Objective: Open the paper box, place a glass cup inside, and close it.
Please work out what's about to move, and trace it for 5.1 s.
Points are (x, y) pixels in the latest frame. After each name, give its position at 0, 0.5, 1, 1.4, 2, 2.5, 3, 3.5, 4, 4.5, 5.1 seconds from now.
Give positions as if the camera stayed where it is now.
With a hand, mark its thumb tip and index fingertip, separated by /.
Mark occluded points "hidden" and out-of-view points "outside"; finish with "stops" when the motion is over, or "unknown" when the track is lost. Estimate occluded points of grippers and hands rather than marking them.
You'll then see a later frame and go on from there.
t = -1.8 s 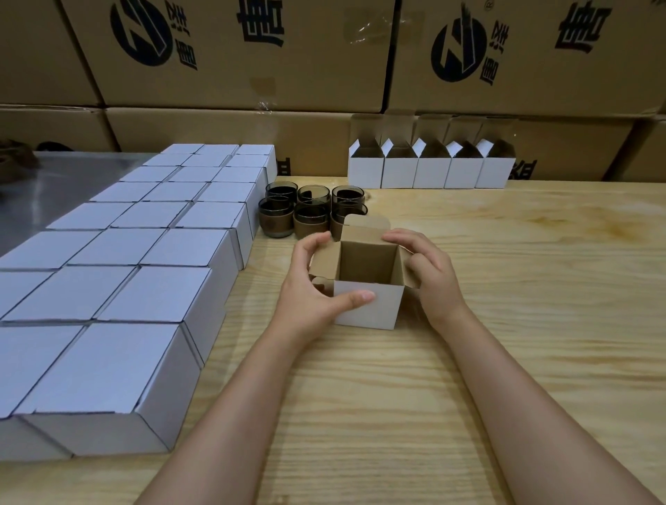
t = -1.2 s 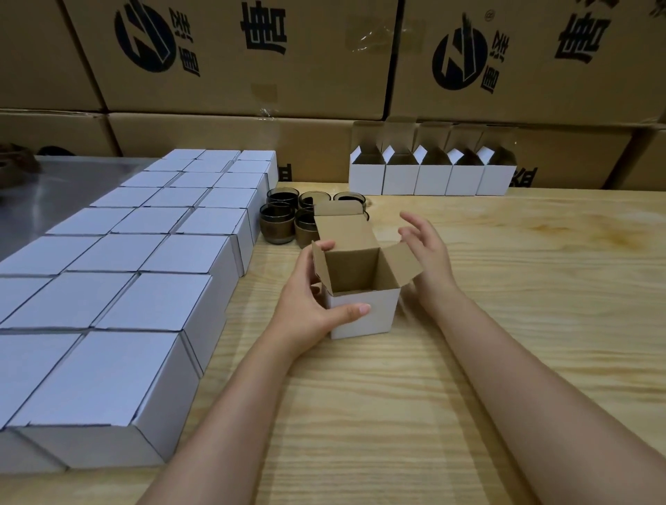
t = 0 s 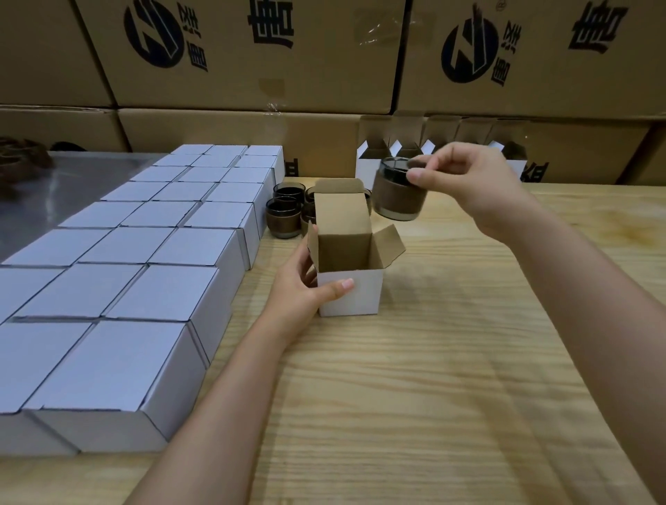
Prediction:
small white paper box: (350, 275) (352, 282) (351, 282) (351, 280) (353, 279) (357, 280) (359, 281) (358, 280) (356, 278) (354, 279) (357, 253)
smoked glass cup with brown sleeve: (400, 190) (348, 250) (342, 259) (344, 263) (351, 263) (359, 268) (360, 271) hidden hidden hidden hidden
left hand: (350, 285)/(332, 236) (353, 289)/(341, 244) (357, 285)/(345, 230) (356, 286)/(340, 235) (359, 289)/(338, 235) (359, 289)/(342, 249) (359, 286)/(340, 244) (356, 287)/(323, 254) (360, 282)/(325, 253) (338, 257)/(326, 246) (297, 239)/(309, 237)
right hand: (408, 176)/(425, 175) (355, 251)/(360, 252) (353, 261)/(352, 265) (358, 261)/(347, 271) (375, 250)/(367, 236) (376, 255)/(380, 218) (380, 255)/(381, 237) (371, 260)/(370, 246) (370, 268)/(366, 254) (374, 263)/(362, 261) (367, 269)/(394, 214)

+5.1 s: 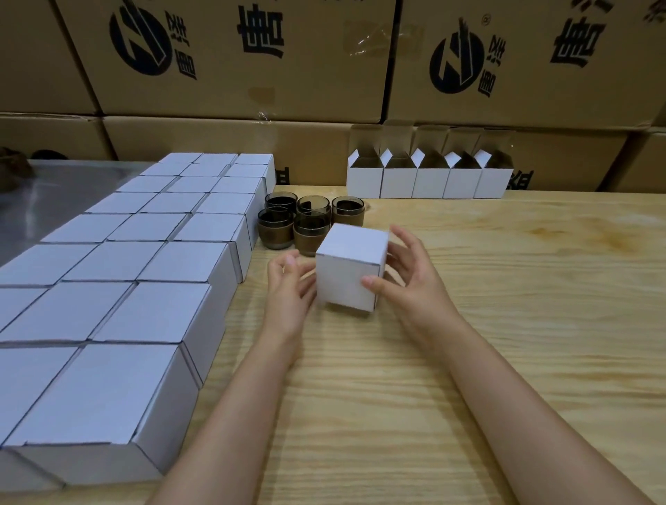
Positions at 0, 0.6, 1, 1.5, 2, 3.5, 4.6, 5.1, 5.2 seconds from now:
small white paper box: (352, 267) (240, 159) (232, 162) stops
small white paper box: (364, 176) (364, 176) (364, 176) (364, 176) (364, 176) (359, 275) (371, 292) stops
left hand: (290, 252)/(303, 249) (315, 279)/(318, 267) (320, 281)/(322, 270) (342, 296)/(349, 284) (345, 294)/(353, 285) (362, 303)/(324, 238) (375, 317)/(376, 253) (376, 323)/(338, 265) (376, 323)/(341, 265)
right hand: (361, 281)/(387, 226) (247, 167)/(267, 130) (239, 169)/(260, 140) (403, 220)/(394, 210) (374, 188)/(369, 183) (363, 293)/(369, 292) (407, 262)/(417, 281) (410, 260)/(410, 249) (412, 262)/(399, 240)

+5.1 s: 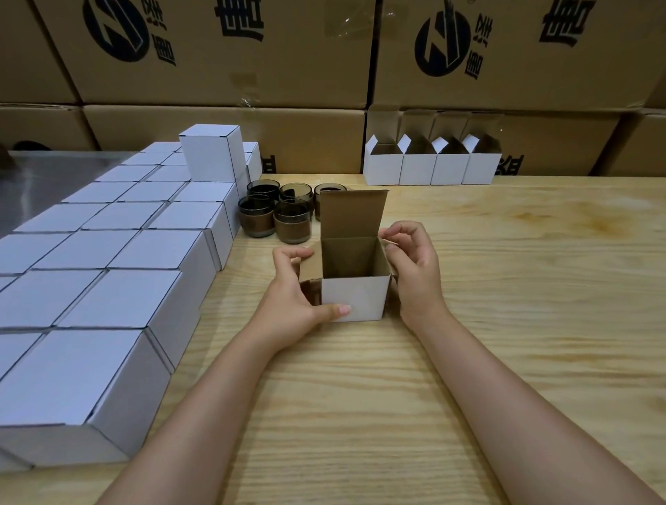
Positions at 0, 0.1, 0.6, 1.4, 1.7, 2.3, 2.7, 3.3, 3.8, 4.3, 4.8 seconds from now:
small white paper box: (355, 281) (355, 281) (355, 283) (349, 297) (338, 297) (364, 286) (363, 289) (362, 290) (361, 287) (360, 285) (357, 282)
smoked glass cup with brown sleeve: (292, 222) (292, 222) (292, 222) (290, 225) (290, 225) (288, 191) (354, 224) (357, 263) (353, 263) stops
left hand: (351, 309)/(312, 251) (351, 309)/(314, 250) (354, 316)/(324, 234) (354, 319)/(330, 243) (354, 316)/(328, 234) (357, 321)/(332, 237) (354, 319)/(330, 238) (357, 320)/(331, 235) (356, 318)/(329, 234) (356, 317)/(330, 233) (352, 312)/(301, 226)
right hand: (386, 245)/(385, 234) (388, 247)/(373, 225) (386, 246)/(363, 227) (276, 208)/(289, 192) (265, 214)/(296, 215) (292, 195)/(284, 161) (371, 225)/(335, 197) (369, 275)/(333, 245) (364, 273)/(326, 251) (357, 253)/(321, 224) (375, 246)/(367, 234)

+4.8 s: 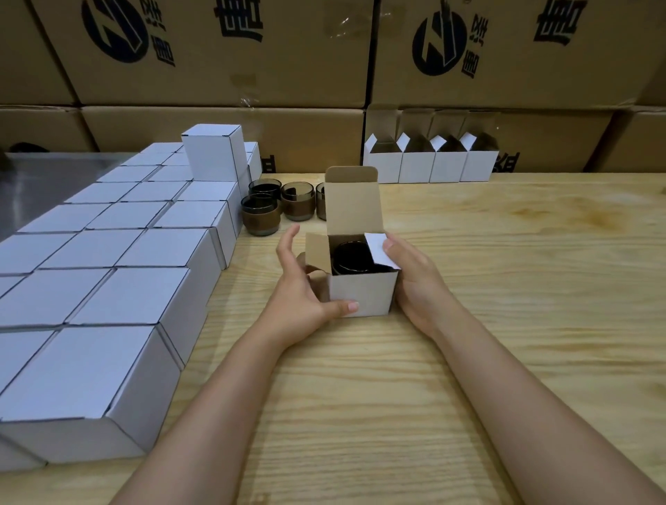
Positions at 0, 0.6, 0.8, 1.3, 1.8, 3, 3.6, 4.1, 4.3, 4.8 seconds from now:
small white paper box: (361, 278) (363, 276) (363, 276) (361, 275) (360, 273) (297, 196) (193, 166) stops
left hand: (358, 306)/(306, 223) (360, 305)/(347, 242) (360, 306)/(338, 242) (351, 307)/(320, 252) (353, 300)/(352, 235) (324, 203)/(270, 174) (223, 166)/(174, 146) (232, 162)/(172, 137) (265, 157)/(253, 147) (316, 269)/(317, 272)
right hand: (380, 241)/(371, 230) (384, 239)/(375, 225) (379, 249)/(376, 235) (373, 263)/(371, 247) (376, 256)/(368, 259) (401, 230)/(374, 222) (394, 237)/(369, 234) (392, 238)/(369, 238) (389, 238)/(368, 239) (386, 236)/(373, 236)

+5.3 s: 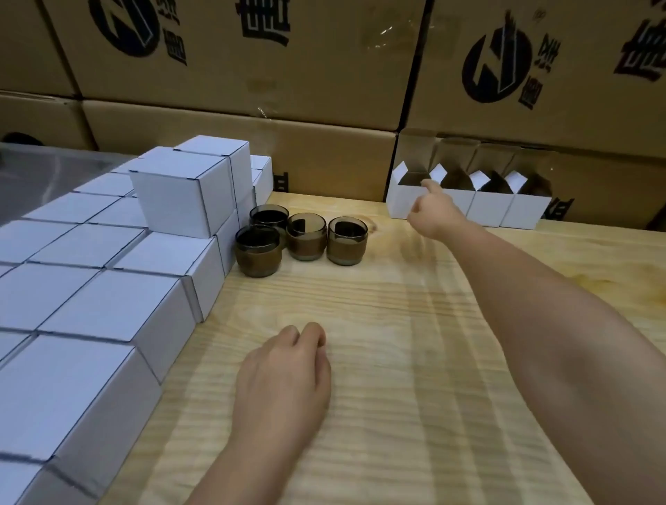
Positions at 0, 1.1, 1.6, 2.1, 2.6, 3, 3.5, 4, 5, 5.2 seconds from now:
small white paper box: (406, 195) (378, 312) (363, 357) (371, 355) (373, 363) (373, 358) (369, 356) (368, 357) (367, 361) (363, 364)
smoked glass cup with brown sleeve: (258, 251) (258, 251) (258, 251) (258, 251) (258, 251) (258, 251) (262, 251) (276, 269) (372, 318) (374, 323)
left hand: (322, 342)/(323, 337) (367, 374)/(318, 281) (376, 384)/(325, 266) (368, 386)/(349, 275) (306, 310)/(335, 274) (308, 320)/(331, 292) (249, 275)/(243, 235) (290, 262)/(284, 266) (417, 298)/(390, 254) (410, 315)/(382, 269)
right hand: (415, 213)/(415, 220) (395, 323)/(397, 324) (398, 321)/(397, 302) (432, 330)/(402, 297) (420, 319)/(398, 286) (418, 322)/(396, 282) (414, 328)/(393, 285) (413, 326)/(392, 284) (414, 322)/(390, 287) (411, 328)/(385, 289)

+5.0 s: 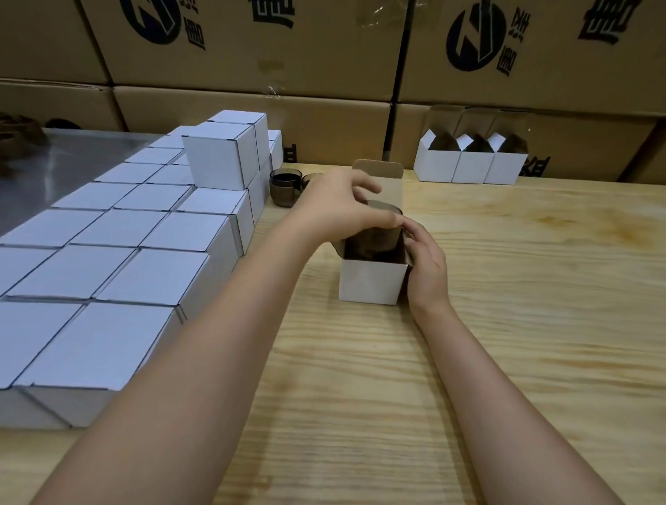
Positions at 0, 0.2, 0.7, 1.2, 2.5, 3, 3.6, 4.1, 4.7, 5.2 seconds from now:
small white paper box: (373, 269) (369, 270) (371, 271) (369, 266) (365, 268) (363, 268) (363, 269) (363, 268) (355, 252) (217, 153)
smoked glass cup with brown sleeve: (375, 233) (377, 240) (381, 256) (372, 250) hidden hidden hidden hidden hidden hidden
left hand: (406, 211)/(386, 187) (402, 228)/(381, 201) (385, 245)/(372, 229) (313, 221)/(314, 207) (335, 230)/(346, 223) (343, 224)/(345, 228) (357, 247)/(348, 235) (355, 256)/(352, 243) (375, 281)/(361, 251) (251, 156)/(232, 127)
right hand: (406, 239)/(388, 217) (404, 243)/(384, 219) (403, 244)/(382, 220) (403, 240)/(385, 216) (369, 247)/(376, 234) (368, 261)/(370, 247) (374, 261)/(372, 251) (387, 262)/(373, 237) (384, 242)/(371, 224) (388, 241)/(366, 225)

